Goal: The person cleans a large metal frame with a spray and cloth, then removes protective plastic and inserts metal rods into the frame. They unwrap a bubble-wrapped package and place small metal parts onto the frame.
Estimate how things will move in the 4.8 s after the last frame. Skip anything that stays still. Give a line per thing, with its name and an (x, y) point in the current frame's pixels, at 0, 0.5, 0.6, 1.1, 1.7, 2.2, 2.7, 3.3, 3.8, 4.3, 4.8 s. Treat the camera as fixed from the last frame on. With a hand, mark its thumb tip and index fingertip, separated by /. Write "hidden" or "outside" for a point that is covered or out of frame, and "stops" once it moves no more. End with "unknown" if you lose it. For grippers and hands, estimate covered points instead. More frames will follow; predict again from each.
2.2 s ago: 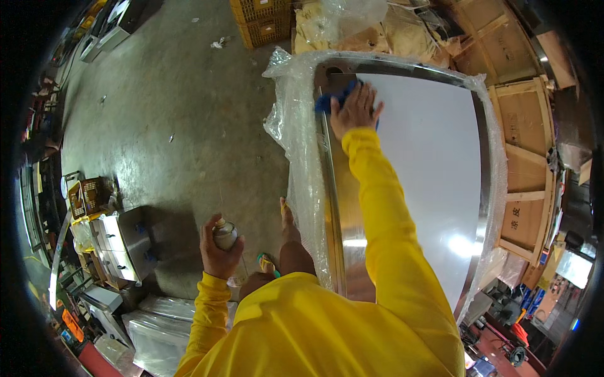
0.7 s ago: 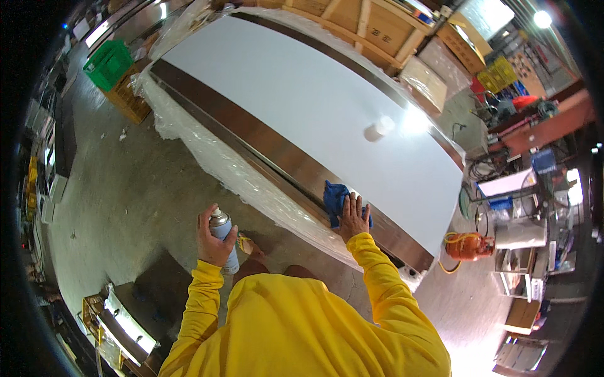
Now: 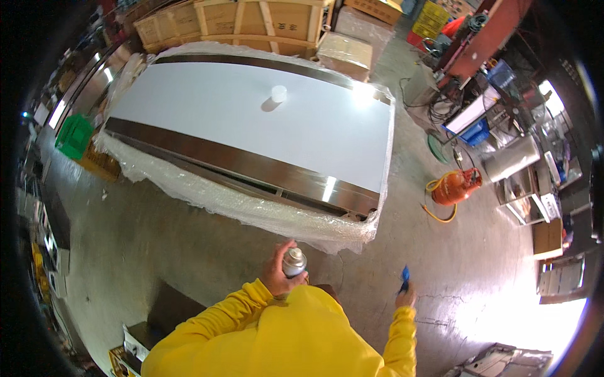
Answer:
aerosol spray can: (293, 263) (415, 259) (431, 253) (442, 199) (442, 123) (435, 72) (422, 55) (426, 50) (433, 67) (434, 65) hidden
blue cloth: (405, 278) (394, 286) (401, 282) (418, 207) hidden hidden hidden (422, 66) (438, 81) (437, 81) hidden
white plastic spray can cap: (278, 93) (278, 93) (278, 93) (278, 93) (278, 93) (428, 65) (413, 51) (423, 48) hidden hidden hidden
left hand: (304, 274)/(293, 243) (408, 274)/(416, 243) (423, 268)/(430, 238) (411, 157)/(390, 137) (275, 91)/(261, 83) (426, 66)/(421, 67) (414, 53)/(411, 56) (423, 53)/(421, 52) (429, 72)/(431, 70) (428, 73)/(433, 76) (404, 73)/(403, 76)
right hand: (403, 289)/(407, 280) (404, 283)/(404, 273) (411, 277)/(410, 262) (425, 217)/(429, 202) (431, 137)/(435, 134) (429, 91)/(429, 87) (421, 71)/(421, 68) (423, 60)/(426, 63) (436, 73)/(439, 76) (412, 66)/(408, 68) (380, 70)/(374, 72)

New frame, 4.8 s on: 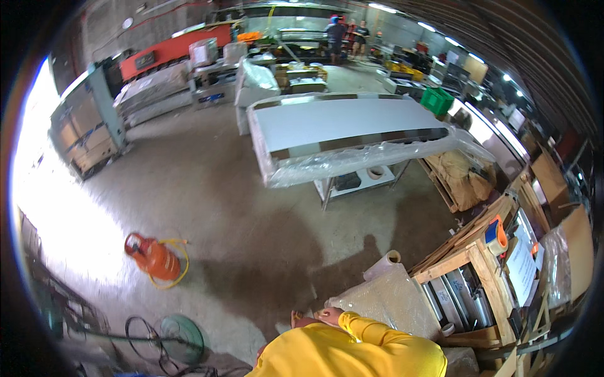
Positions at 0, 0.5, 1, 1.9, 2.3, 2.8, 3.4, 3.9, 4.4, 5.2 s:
clear plastic cup of dessert: hidden hidden hidden (524, 174) (524, 174) (525, 177) (524, 141) (523, 137) (522, 130) (521, 123)
left hand: (279, 335)/(276, 330) (258, 259)/(256, 263) (447, 118)/(433, 111) (468, 166)/(466, 164) (513, 177)/(512, 171) (520, 187)/(523, 183) (521, 151)/(524, 150) (519, 148)/(522, 144) (520, 141)/(521, 139) (521, 133)/(521, 130)
right hand: (318, 318)/(324, 314) (341, 270)/(347, 273) (362, 269)/(365, 275) (436, 229)/(434, 237) (448, 229)/(446, 235) (459, 227)/(456, 230) (458, 224)/(455, 228) (465, 220)/(461, 224) (459, 222)/(456, 226) (468, 219)/(465, 223)

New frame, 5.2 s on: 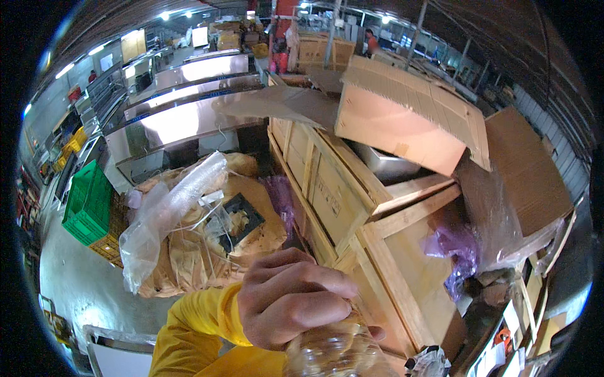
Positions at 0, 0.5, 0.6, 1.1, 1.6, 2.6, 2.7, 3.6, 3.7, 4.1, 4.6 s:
clear plastic cup of dessert: (335, 351) (369, 237) (369, 221) (377, 221) (378, 222) hidden hidden hidden hidden hidden hidden
left hand: (367, 323)/(343, 304) (367, 267)/(364, 239) (371, 242)/(365, 222) (377, 238)/(370, 219) (372, 246)/(359, 218) outside outside unknown
right hand: (338, 337)/(339, 339) (338, 364)/(339, 366) (337, 363)/(338, 366) (340, 362)/(340, 364) (345, 363)/(344, 363) (318, 332)/(322, 332) (306, 334)/(310, 333) unknown

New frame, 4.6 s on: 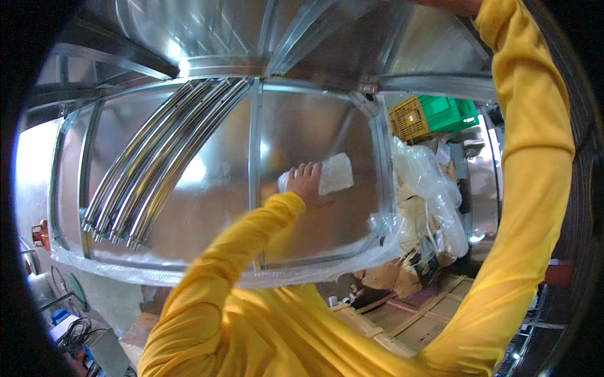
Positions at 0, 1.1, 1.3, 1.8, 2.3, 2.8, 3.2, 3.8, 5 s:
large steel panel with white film: (274, 33) (148, 32) (141, 32) (143, 34) (142, 37) (146, 37) (149, 38) (146, 45) (137, 42)
bubble-wrapped package: (319, 176) (72, 248) (79, 265) (96, 251) (109, 259) (104, 257) (133, 227) (279, 313) (214, 261)
left hand: (315, 179)/(309, 154) (100, 248)/(100, 177) (94, 236)/(95, 175) (93, 236)/(109, 181) (120, 261)/(131, 210) (97, 264)/(126, 181) (144, 235)/(146, 184) (281, 320)/(294, 280) (210, 242)/(217, 231)
right hand: outside (402, 11)/outside (401, 13)/outside (405, 15)/outside (409, 16)/outside (412, 16)/outside (411, 22)/outside (413, 40)/outside (404, 46)/outside

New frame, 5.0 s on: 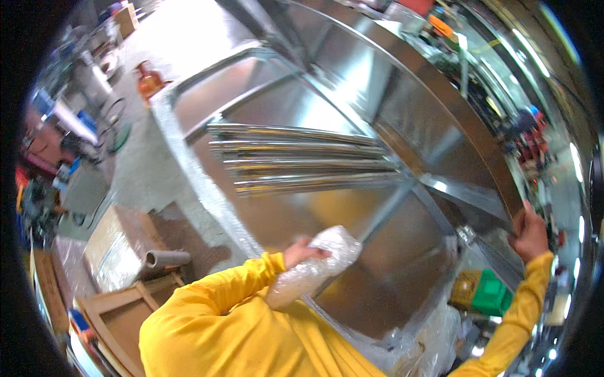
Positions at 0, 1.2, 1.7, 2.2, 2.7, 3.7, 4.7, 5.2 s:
large steel panel with white film: (385, 85) (397, 107) (397, 226) (414, 233) (440, 189) (418, 137) (551, 244) (544, 324)
bubble-wrapped package: (314, 266) (300, 220) stops
left hand: (324, 253)/(324, 250) (307, 185)/(306, 174) (239, 133)/(250, 133) (237, 123)/(253, 117) (346, 116)/(352, 67) (380, 79)/(371, 47) unknown
right hand: (512, 236)/(522, 200) (499, 252)/(506, 229) (399, 294)/(406, 286) (407, 288)/(417, 275) (475, 263)/(481, 243) (353, 89)/(368, 100) (490, 225)/(500, 231) (504, 334)/(508, 336)

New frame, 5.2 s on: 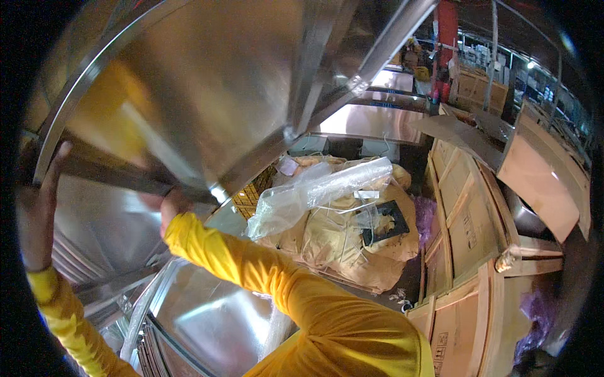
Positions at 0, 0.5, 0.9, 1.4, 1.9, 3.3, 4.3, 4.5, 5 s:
large steel panel with white film: (142, 160) (268, 110) (299, 126) (312, 161) (331, 151) (282, 184) (316, 201) (310, 210) (314, 212)
right hand: (169, 218)/(175, 202) (264, 152)/(267, 143) (291, 144)/(293, 139) (308, 161)/(310, 160) (363, 156)/(357, 157) (365, 137)/(364, 140) (386, 190)/(379, 199) (393, 196)/(393, 207) (387, 207)/(385, 217)

